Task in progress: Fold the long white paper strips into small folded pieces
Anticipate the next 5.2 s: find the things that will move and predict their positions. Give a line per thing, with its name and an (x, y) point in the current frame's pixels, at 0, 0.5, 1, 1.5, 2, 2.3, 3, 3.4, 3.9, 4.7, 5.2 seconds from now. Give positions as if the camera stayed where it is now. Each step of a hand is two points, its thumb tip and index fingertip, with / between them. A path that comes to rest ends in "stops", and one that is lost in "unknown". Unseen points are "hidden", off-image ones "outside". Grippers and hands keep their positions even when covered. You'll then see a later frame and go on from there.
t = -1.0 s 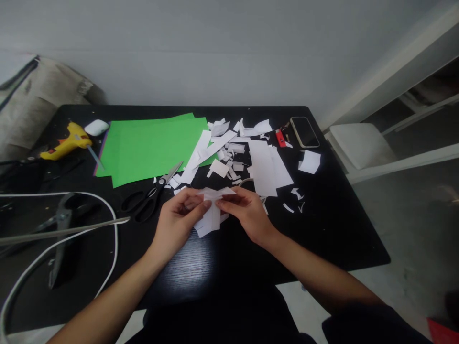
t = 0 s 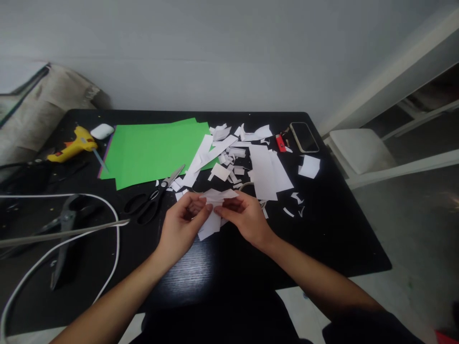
creased white paper strip: (214, 204) (214, 196) (215, 194) (215, 192) (214, 191) (219, 194) (223, 191) (228, 192) (232, 193) (221, 200) (214, 196)
left hand: (213, 207)/(208, 206) (214, 206)/(211, 209) (216, 207)/(212, 211) (212, 205)/(209, 208) (211, 204)/(208, 208) (212, 207)/(208, 198) (212, 208)/(209, 197) (216, 212)/(212, 198) (214, 212)/(215, 198) (211, 208)/(208, 204) (209, 205)/(200, 198)
right hand: (212, 211)/(218, 202) (213, 210)/(219, 200) (214, 208)/(221, 199) (215, 207)/(221, 198) (217, 203)/(224, 199) (221, 198)/(225, 194) (224, 194)/(225, 185) (223, 198)/(228, 185) (227, 194)/(230, 183) (214, 212)/(218, 194) (215, 208)/(218, 203)

